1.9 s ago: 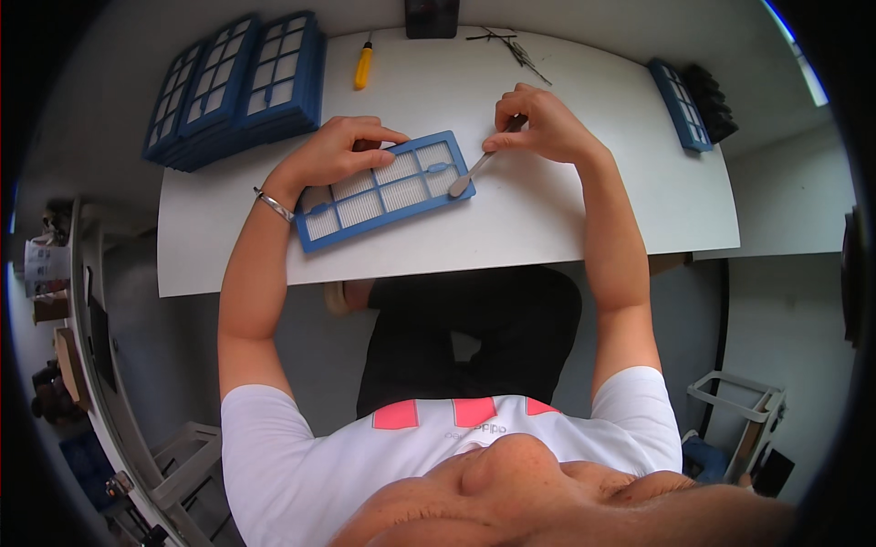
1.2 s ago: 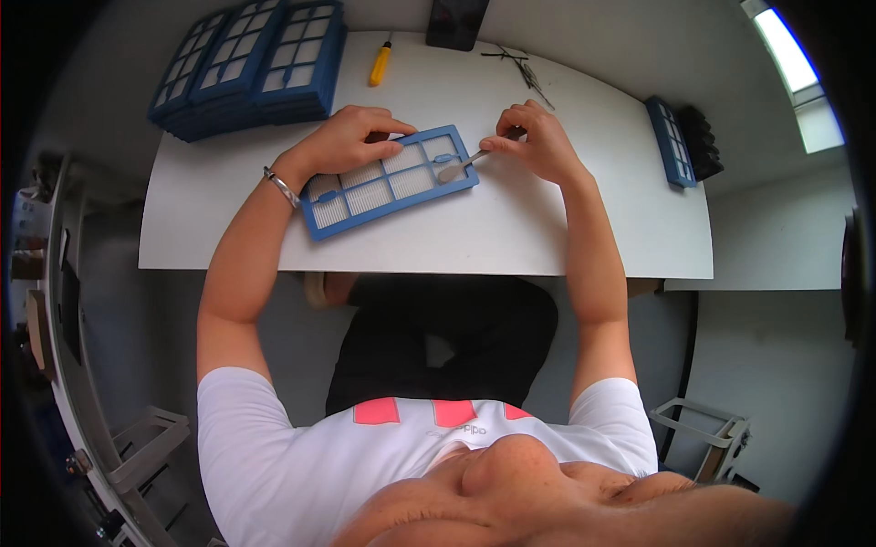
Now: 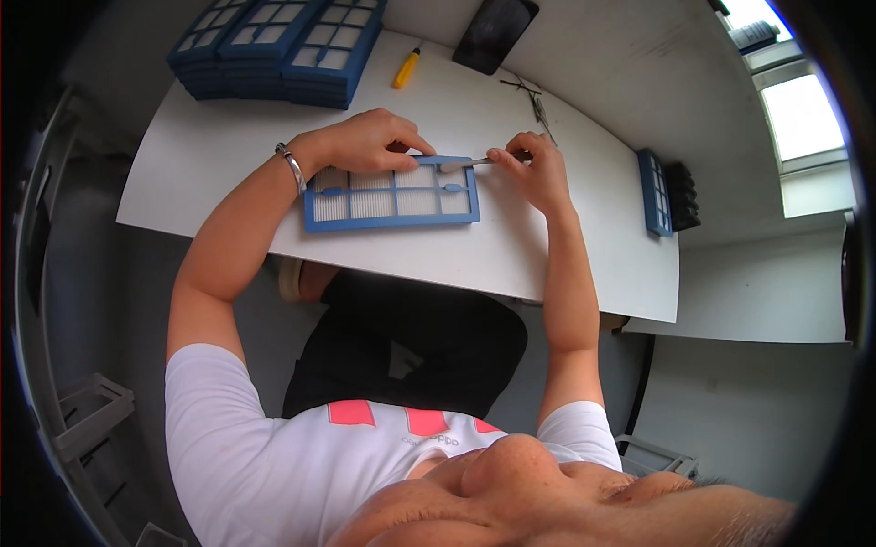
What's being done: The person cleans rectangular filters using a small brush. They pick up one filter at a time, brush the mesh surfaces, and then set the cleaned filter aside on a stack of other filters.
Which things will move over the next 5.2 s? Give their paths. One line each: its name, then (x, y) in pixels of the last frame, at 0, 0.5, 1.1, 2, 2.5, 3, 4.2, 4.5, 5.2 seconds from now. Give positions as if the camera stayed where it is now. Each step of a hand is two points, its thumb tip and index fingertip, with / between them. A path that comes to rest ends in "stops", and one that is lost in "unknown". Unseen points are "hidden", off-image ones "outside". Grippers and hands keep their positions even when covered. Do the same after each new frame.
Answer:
small grey brush: (480, 161) (476, 167) (489, 181) (486, 190) (479, 176) (478, 170) (483, 166) (488, 163) (494, 175)
right hand: (485, 157)/(504, 159) (484, 161)/(504, 167) (496, 171)/(517, 180) (493, 182)/(513, 189) (484, 169)/(504, 178) (485, 162)/(505, 171) (491, 158)/(511, 166) (496, 156)/(517, 166) (503, 162)/(522, 174)

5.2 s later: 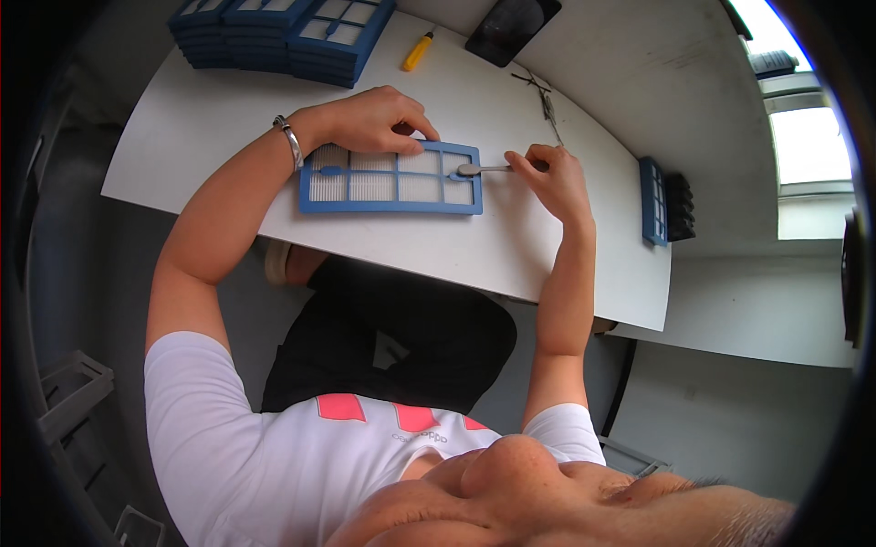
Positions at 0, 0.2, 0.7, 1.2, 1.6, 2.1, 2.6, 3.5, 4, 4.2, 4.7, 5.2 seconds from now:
small grey brush: (497, 168) (498, 168) (493, 156) (483, 165) (482, 161) (487, 152) (472, 160) (467, 159) (466, 155) (458, 162) (474, 153) (470, 160)
right hand: (508, 155)/(526, 170) (506, 160)/(523, 177) (498, 149)/(517, 163) (489, 150)/(509, 160) (485, 152)/(506, 161) (492, 145)/(513, 155) (477, 156)/(500, 160) (476, 167)/(492, 164) (475, 162)/(498, 155) (471, 165)/(495, 158) (482, 159)/(508, 157) (484, 162)/(508, 160)

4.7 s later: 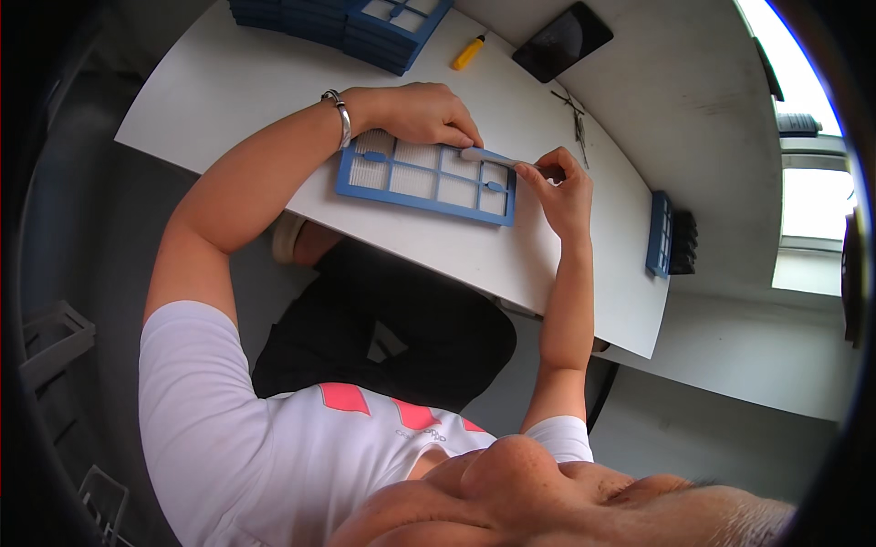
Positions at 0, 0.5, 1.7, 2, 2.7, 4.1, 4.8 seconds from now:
small grey brush: (505, 161) (501, 167) (491, 169) (487, 168) (487, 165) (486, 167) (499, 161)

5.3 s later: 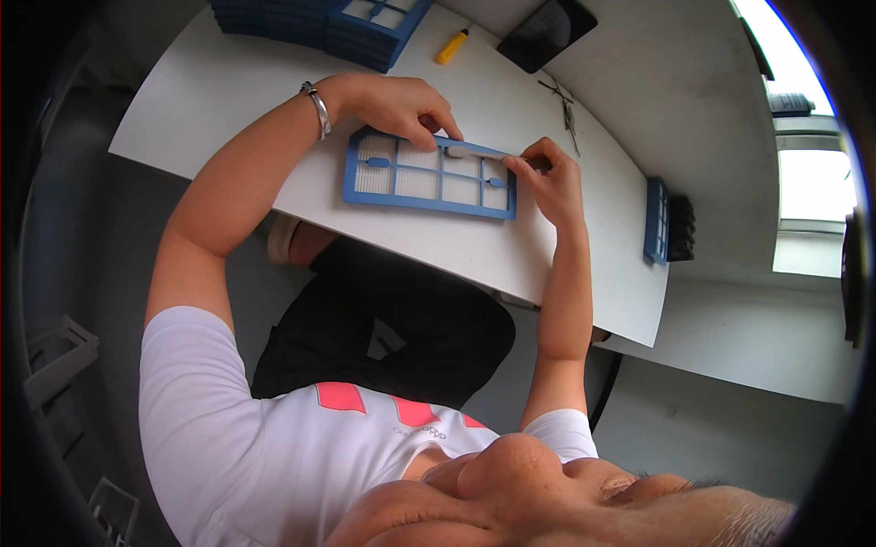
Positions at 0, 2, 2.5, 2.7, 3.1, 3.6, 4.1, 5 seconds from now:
small grey brush: (494, 156) (509, 154) (507, 168) (505, 177) (510, 158) (498, 153) (510, 153) (504, 169)
right hand: (502, 162)/(520, 164) (516, 167)/(536, 169) (520, 173)/(540, 174) (518, 180)/(537, 179) (520, 164)/(539, 165) (507, 160)/(526, 163) (522, 160)/(540, 165) (514, 174)/(532, 176)

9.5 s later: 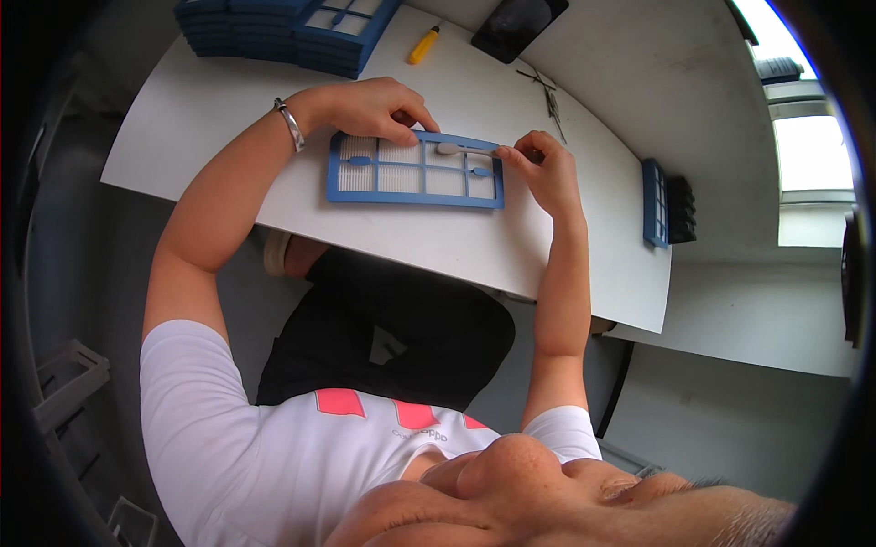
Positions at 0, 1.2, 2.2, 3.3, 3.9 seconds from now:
small grey brush: (485, 152) (471, 161) (451, 159) (452, 164) (460, 164)
right hand: (497, 152)/(512, 156) (483, 160)/(501, 163) (466, 162)/(483, 161) (470, 167)/(485, 164) (478, 168)/(495, 163)

